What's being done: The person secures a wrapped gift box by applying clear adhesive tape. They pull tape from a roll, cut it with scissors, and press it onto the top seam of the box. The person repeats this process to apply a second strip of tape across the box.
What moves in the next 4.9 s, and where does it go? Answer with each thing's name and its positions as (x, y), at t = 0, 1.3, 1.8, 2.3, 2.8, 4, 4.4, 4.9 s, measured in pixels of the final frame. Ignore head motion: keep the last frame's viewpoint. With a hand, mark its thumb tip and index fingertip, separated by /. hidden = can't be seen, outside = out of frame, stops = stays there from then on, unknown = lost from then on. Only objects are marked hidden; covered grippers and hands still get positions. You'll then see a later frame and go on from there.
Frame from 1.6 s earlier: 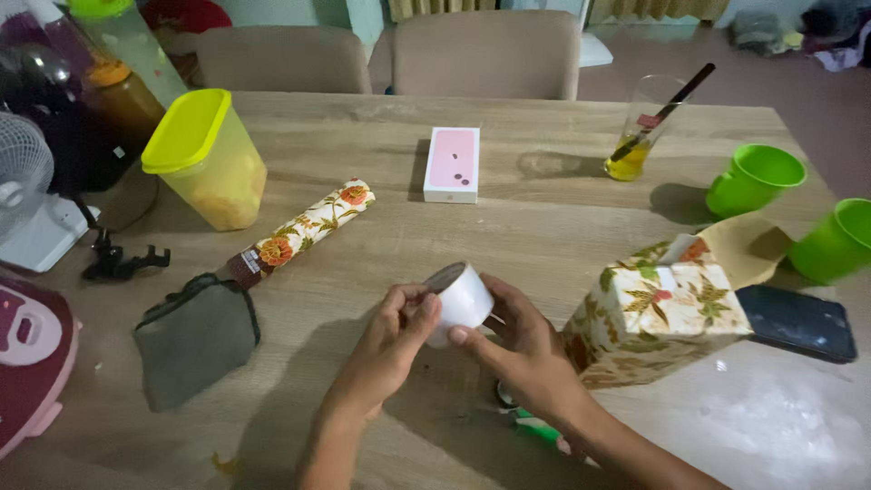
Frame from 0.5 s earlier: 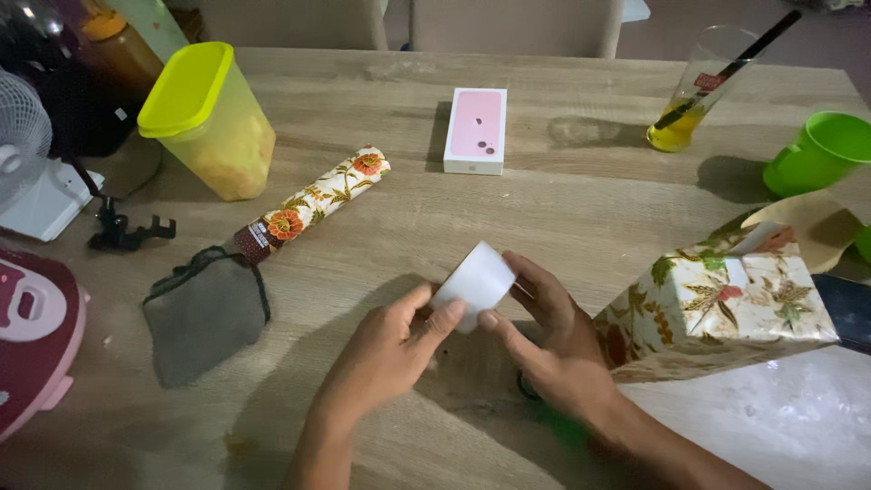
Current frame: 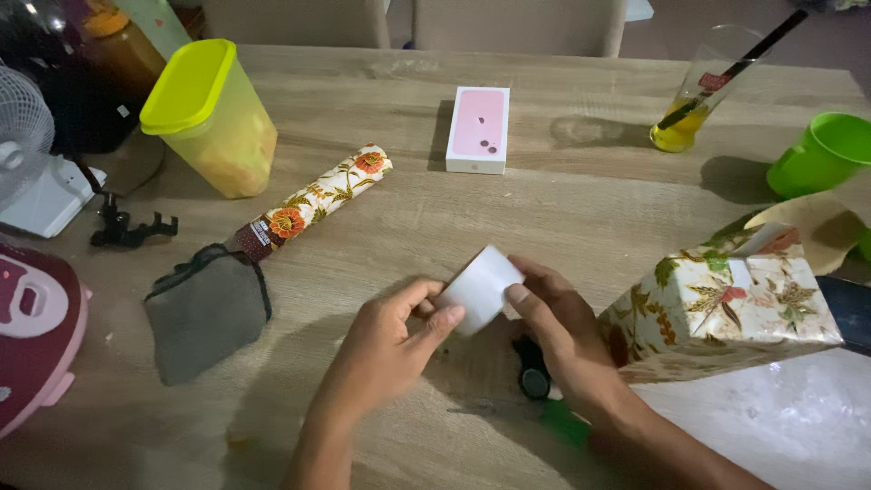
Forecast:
left hand: (460, 310)/(455, 298) (443, 284)/(456, 272) (456, 287)/(464, 257) (473, 296)/(480, 275) (466, 302)/(471, 274) (496, 337)/(461, 250) (472, 315)/(465, 252) (472, 314)/(466, 253)
right hand: (518, 288)/(516, 270) (478, 343)/(495, 273) (492, 335)/(491, 293) (481, 347)/(490, 305) (486, 339)/(490, 310) (484, 354)/(524, 268) (481, 353)/(501, 289) (484, 356)/(489, 314)

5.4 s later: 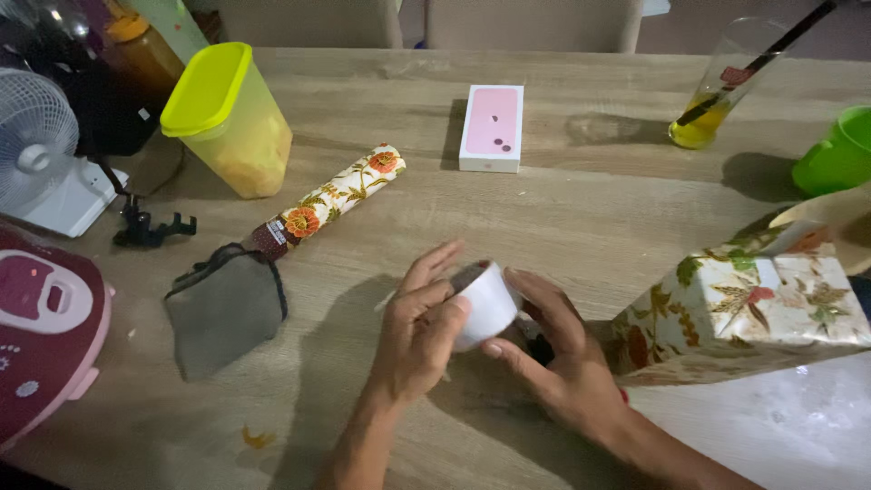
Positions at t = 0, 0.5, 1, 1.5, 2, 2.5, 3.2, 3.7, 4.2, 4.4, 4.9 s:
roll of clear adhesive tape: (480, 304) (476, 307) (480, 301) (479, 302) (478, 306) (478, 309) (476, 311) (479, 307) (482, 303) (486, 302) (511, 300)
left hand: (461, 303)/(479, 295) (463, 316)/(484, 287) (475, 323)/(486, 316) (477, 317)/(484, 312) (465, 320)/(482, 326) (454, 314)/(464, 333) (450, 312)/(452, 341) (451, 308)/(455, 339) (460, 303)/(466, 333) (460, 304)/(473, 329) (494, 324)/(520, 294)
right hand: (493, 350)/(509, 276) (488, 360)/(501, 283) (488, 361)/(505, 286) (485, 368)/(502, 289) (487, 363)/(499, 288) (486, 362)/(498, 290) (486, 366)/(497, 293) (491, 360)/(499, 289) (498, 353)/(501, 283) (505, 344)/(510, 275) (543, 313)/(515, 303)

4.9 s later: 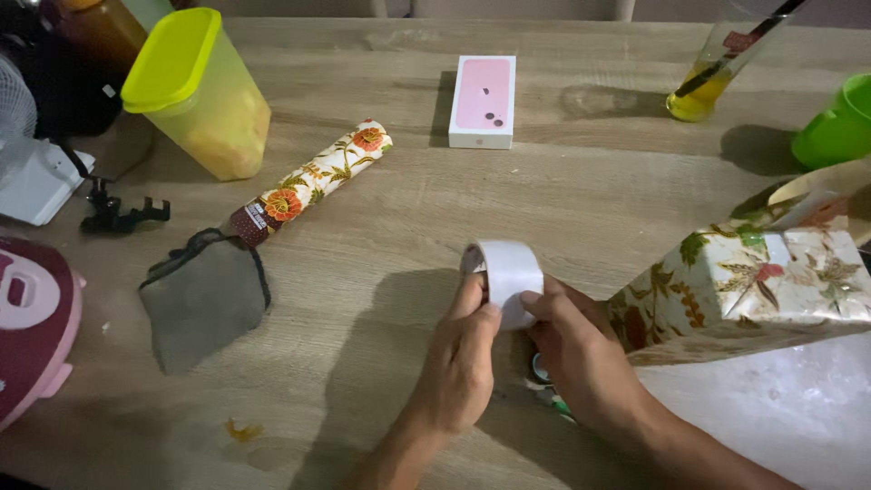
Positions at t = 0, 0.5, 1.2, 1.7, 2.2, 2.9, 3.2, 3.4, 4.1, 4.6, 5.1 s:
roll of clear adhesive tape: (502, 282) (506, 279) (506, 282) (507, 283) (504, 282) (503, 280) (502, 277) (503, 277) (450, 246) (419, 226) (424, 223)
left hand: (484, 307)/(511, 276) (518, 323)/(517, 297) (509, 315)/(510, 283) (503, 319)/(513, 286) (499, 319)/(512, 288) (493, 312)/(512, 292) (494, 314)/(511, 282) (498, 311)/(508, 284) (439, 285)/(456, 255) (411, 264)/(423, 245) (411, 262)/(427, 245)
right hand: (535, 294)/(506, 285) (543, 295)/(513, 302) (547, 299)/(516, 299) (551, 294)/(515, 279) (545, 298)/(511, 295) (539, 297)/(511, 290) (538, 296)/(511, 283) (538, 296)/(507, 275) (493, 260)/(460, 246) (456, 245)/(430, 231) (463, 244)/(435, 228)

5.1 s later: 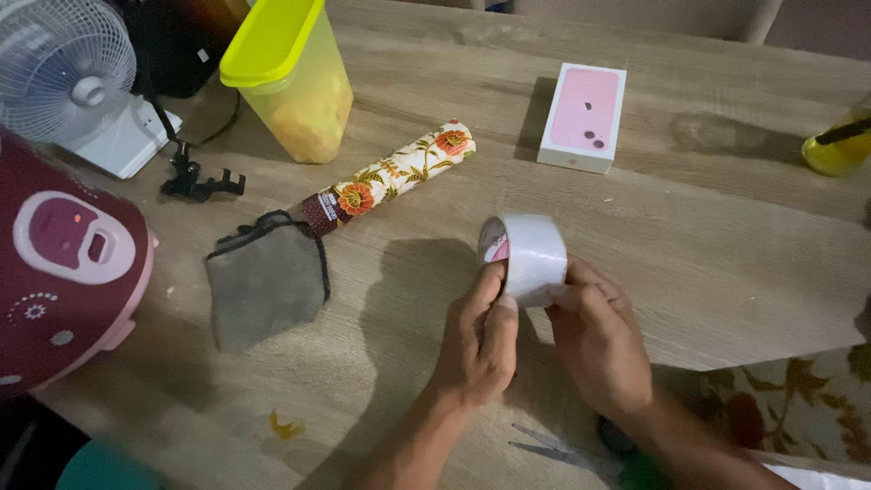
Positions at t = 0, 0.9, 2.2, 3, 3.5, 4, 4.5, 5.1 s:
left hand: (504, 298)/(523, 282) (509, 298)/(523, 279) (504, 298)/(522, 273) (497, 297)/(518, 251) (511, 298)/(530, 268) (508, 297)/(528, 268) (514, 298)/(530, 275) (525, 301)/(535, 263)
right hand: (563, 288)/(531, 263) (560, 289)/(530, 262) (559, 291)/(533, 264) (557, 287)/(536, 264) (564, 286)/(542, 255) (569, 295)/(541, 256) (565, 295)/(542, 255) (577, 296)/(551, 252)

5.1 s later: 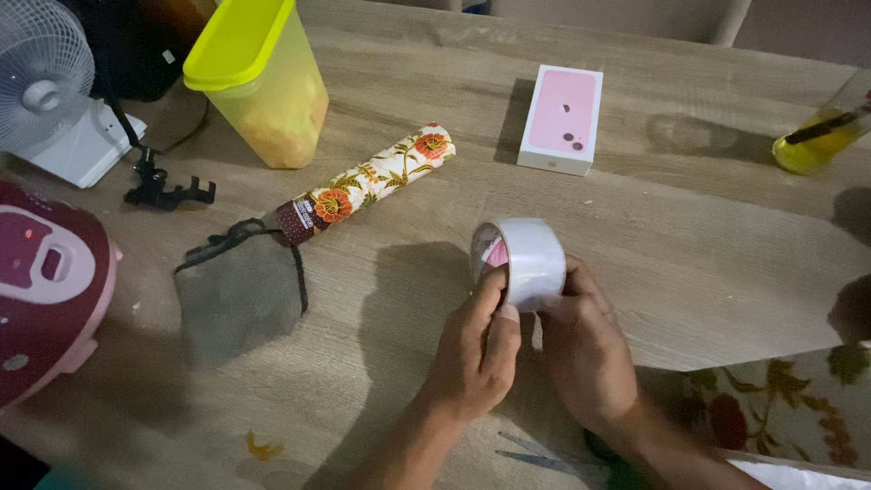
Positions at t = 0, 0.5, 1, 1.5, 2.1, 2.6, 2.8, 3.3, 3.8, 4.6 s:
roll of clear adhesive tape: (519, 261) (522, 261) (520, 260) (520, 261) (520, 260) (511, 257) (499, 249) (489, 246) stops
left hand: (508, 307)/(517, 268) (516, 308)/(523, 266) (511, 310)/(521, 267) (511, 310)/(520, 269) (512, 310)/(522, 273) (503, 303)/(507, 262) (500, 291)/(499, 248) (503, 292)/(504, 241) (504, 292)/(505, 243) (513, 295)/(513, 246)
right hand: (560, 301)/(533, 256) (561, 298)/(535, 250) (563, 288)/(532, 260) (567, 295)/(534, 260) (568, 292)/(533, 261) (560, 292)/(539, 251) (544, 287)/(561, 246) (536, 289)/(545, 262) stops

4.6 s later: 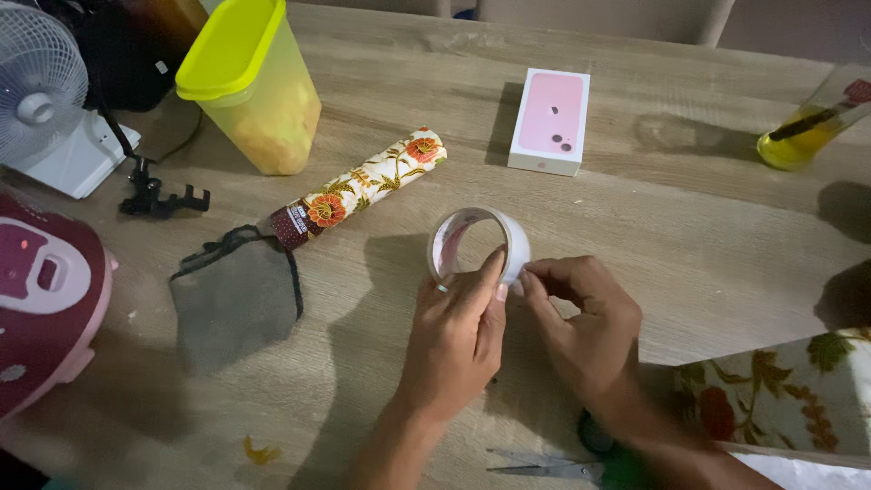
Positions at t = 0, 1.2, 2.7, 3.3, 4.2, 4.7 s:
right hand: (526, 281)/(534, 266) (525, 287)/(538, 248) (532, 281)/(537, 266) (532, 284)/(536, 264) (506, 305)/(523, 272) (508, 303)/(521, 288)

